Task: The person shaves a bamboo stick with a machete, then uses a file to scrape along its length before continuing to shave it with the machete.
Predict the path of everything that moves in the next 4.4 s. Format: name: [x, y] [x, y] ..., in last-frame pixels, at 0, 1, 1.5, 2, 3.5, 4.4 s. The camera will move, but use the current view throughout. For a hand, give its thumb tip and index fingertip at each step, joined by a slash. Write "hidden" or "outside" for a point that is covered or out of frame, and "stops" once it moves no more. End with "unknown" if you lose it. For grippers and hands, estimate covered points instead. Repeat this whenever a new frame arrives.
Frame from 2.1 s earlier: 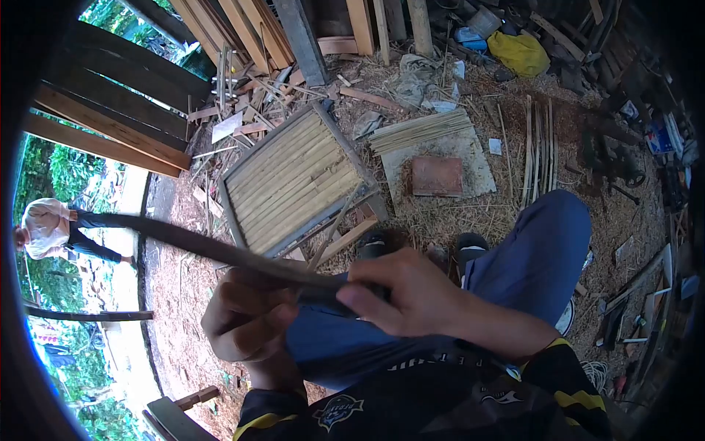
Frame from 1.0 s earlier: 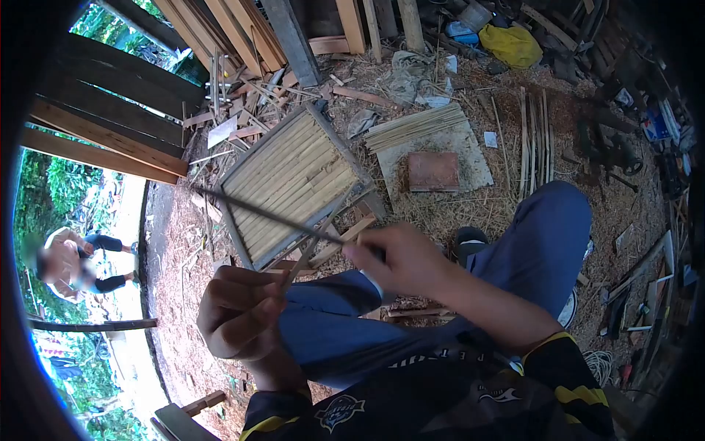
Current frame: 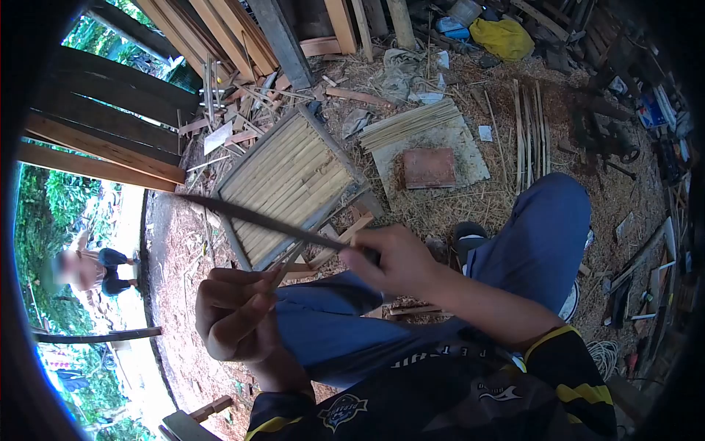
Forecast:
machete with black handle: [281, 228] [289, 207] [269, 245] [269, 230] [331, 189] [422, 32]
thin bamboo stick: [289, 262] [287, 259] [300, 261] [301, 260] [297, 258] [395, 244]
left hand: [274, 280]/[262, 296] [286, 304]/[257, 301] [303, 306]/[277, 306] [310, 307]/[280, 310] [299, 303]/[274, 309] [281, 297]/[308, 267]
right hand: [343, 251]/[361, 258] [338, 242]/[356, 257] [338, 276]/[358, 277] [344, 264]/[368, 270] [367, 206]/[388, 226] [413, 116]/[418, 138]

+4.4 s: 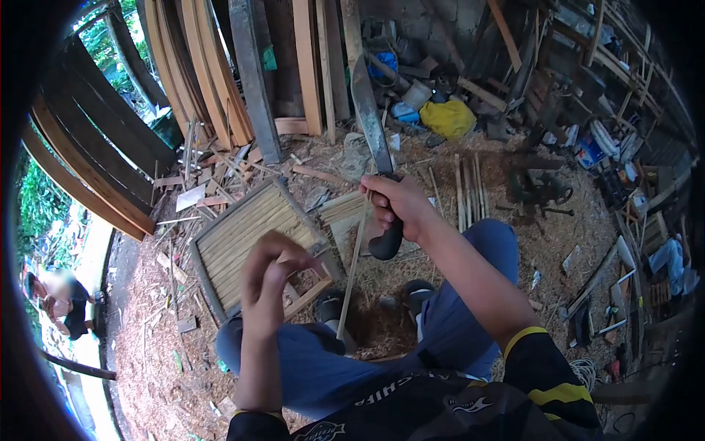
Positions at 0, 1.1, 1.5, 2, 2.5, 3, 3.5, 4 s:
machete with black handle: [372, 127] [364, 145] [370, 163] [373, 159] [388, 142] [381, 163] [384, 167] [409, 117]
thin bamboo stick: [354, 265] [364, 184] [368, 188] [365, 189] [369, 199] [367, 199] [366, 199] [358, 201]
left hand: [288, 266]/[304, 255] [362, 201]/[366, 213] [368, 206]/[373, 214] [365, 199]/[370, 209] [367, 211]/[373, 219] [366, 215]/[371, 220] [363, 220]/[368, 226] [355, 219]/[359, 228]
right hand: [365, 179]/[368, 194] [390, 164]/[421, 158] [400, 175]/[424, 169] [399, 177]/[425, 171] [410, 163]/[437, 164] [412, 171]/[433, 169] [418, 163]/[439, 162] [430, 141]/[446, 163]

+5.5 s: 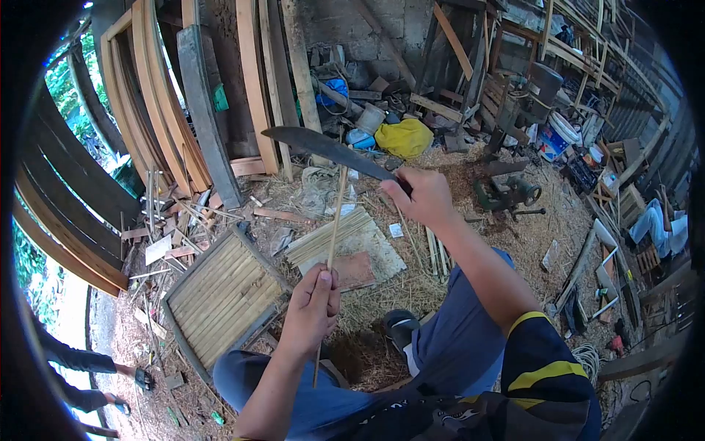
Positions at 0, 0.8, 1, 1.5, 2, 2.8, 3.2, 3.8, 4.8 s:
machete with black handle: [344, 157] [365, 140] [362, 150] [304, 208] [345, 157] [313, 249] [317, 251] [335, 211] [387, 148]
thin bamboo stick: [331, 262] [347, 266] [345, 267] [333, 258] [352, 249] [329, 236] [332, 236] [328, 251] [350, 244]
left hand: [326, 271]/[336, 288] [344, 270]/[353, 279] [341, 268]/[352, 277] [330, 264]/[339, 272] [343, 274]/[353, 284] [326, 262]/[335, 272] [330, 265]/[337, 274] [323, 278]/[329, 290] [339, 280]/[348, 293]
right hand: [379, 188]/[403, 188] [354, 190]/[355, 198] [359, 186]/[362, 203] [337, 238]/[359, 236] [357, 200]/[371, 212] [341, 257]/[369, 246] [343, 253]/[372, 240] [363, 220]/[390, 214] [371, 175]/[374, 188]

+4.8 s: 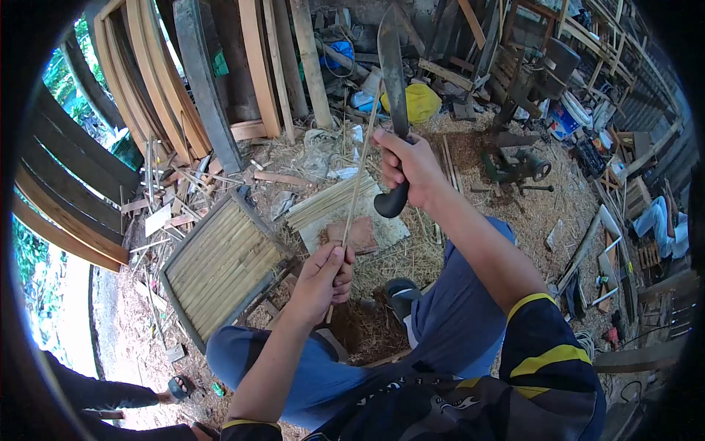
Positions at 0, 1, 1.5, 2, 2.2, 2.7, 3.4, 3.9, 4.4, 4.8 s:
machete with black handle: [397, 105] [363, 132] [398, 135] [382, 129] [340, 155] [320, 198] [322, 194] [354, 141] [325, 170] [331, 182]
thin bamboo stick: [352, 207] [330, 172] [351, 195] [349, 204] [351, 203] [336, 209] [341, 207] [344, 209] [336, 214] [336, 219]
left hand: [339, 247]/[350, 261] [297, 183]/[300, 179] [332, 209]/[326, 192] [348, 214]/[355, 221] [349, 213]/[361, 224] [334, 213]/[344, 226] [339, 218]/[349, 232] [341, 229]/[350, 243] [331, 226]/[344, 239] [332, 229]/[343, 244]
right hand: [378, 133]/[381, 147] [364, 186]/[375, 180] [426, 185]/[433, 179] [404, 157]/[423, 163] [381, 181]/[398, 176] [363, 209]/[380, 190] [364, 196]/[384, 182] [385, 163]/[404, 163] [363, 189]/[381, 182] [369, 185]/[391, 179]

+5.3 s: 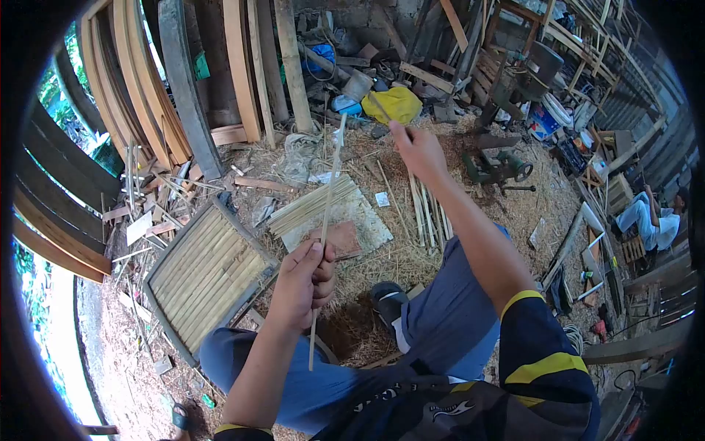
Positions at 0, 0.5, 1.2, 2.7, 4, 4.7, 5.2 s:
machete with black handle: [386, 115] [390, 115] [424, 114] [296, 209] [283, 244] [271, 223] [269, 229]
thin bamboo stick: [325, 232] [356, 250] [320, 168] [199, 242] [199, 268] [194, 264] [180, 258]
left hand: [320, 243]/[328, 258] [348, 255]/[359, 265] [308, 237]/[314, 233] [207, 245]/[208, 236] [185, 249]/[182, 225] [173, 251]/[181, 243] [166, 251]/[157, 239]
right hand: [388, 126]/[400, 143] [373, 140]/[381, 149] [405, 126]/[405, 135] [302, 235]/[313, 243] [291, 268]/[293, 278] [287, 265]/[290, 273] [287, 270]/[288, 276]

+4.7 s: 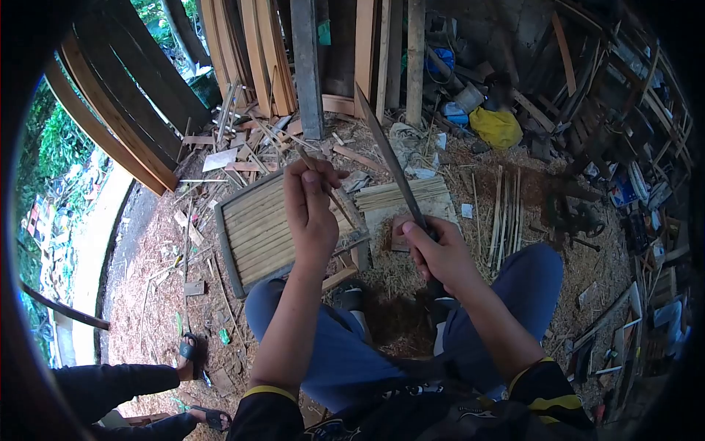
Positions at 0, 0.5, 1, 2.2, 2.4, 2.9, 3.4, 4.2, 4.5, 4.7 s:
machete with black handle: [403, 185] [402, 189] [375, 186] [339, 194] [332, 177] [338, 176] [332, 174] [326, 185] stops
thin bamboo stick: [328, 191] [315, 181] [328, 182] [339, 209] [343, 212] [348, 216] [345, 220] stops
left hand: [312, 172]/[322, 168] [302, 170]/[299, 155] [314, 181]/[313, 165] [324, 212]/[323, 209] [328, 218]/[328, 215] [334, 218]/[334, 219] [338, 224]/[337, 223] [331, 227]/[330, 230] stops
right hand: [407, 225]/[401, 235] [407, 229]/[400, 237] [399, 238]/[378, 254] [383, 247]/[363, 284] [385, 243]/[363, 286] [387, 242]/[385, 293] [381, 245]/[384, 296] [373, 247]/[379, 287] [382, 240]/[376, 289] [380, 243]/[376, 288]

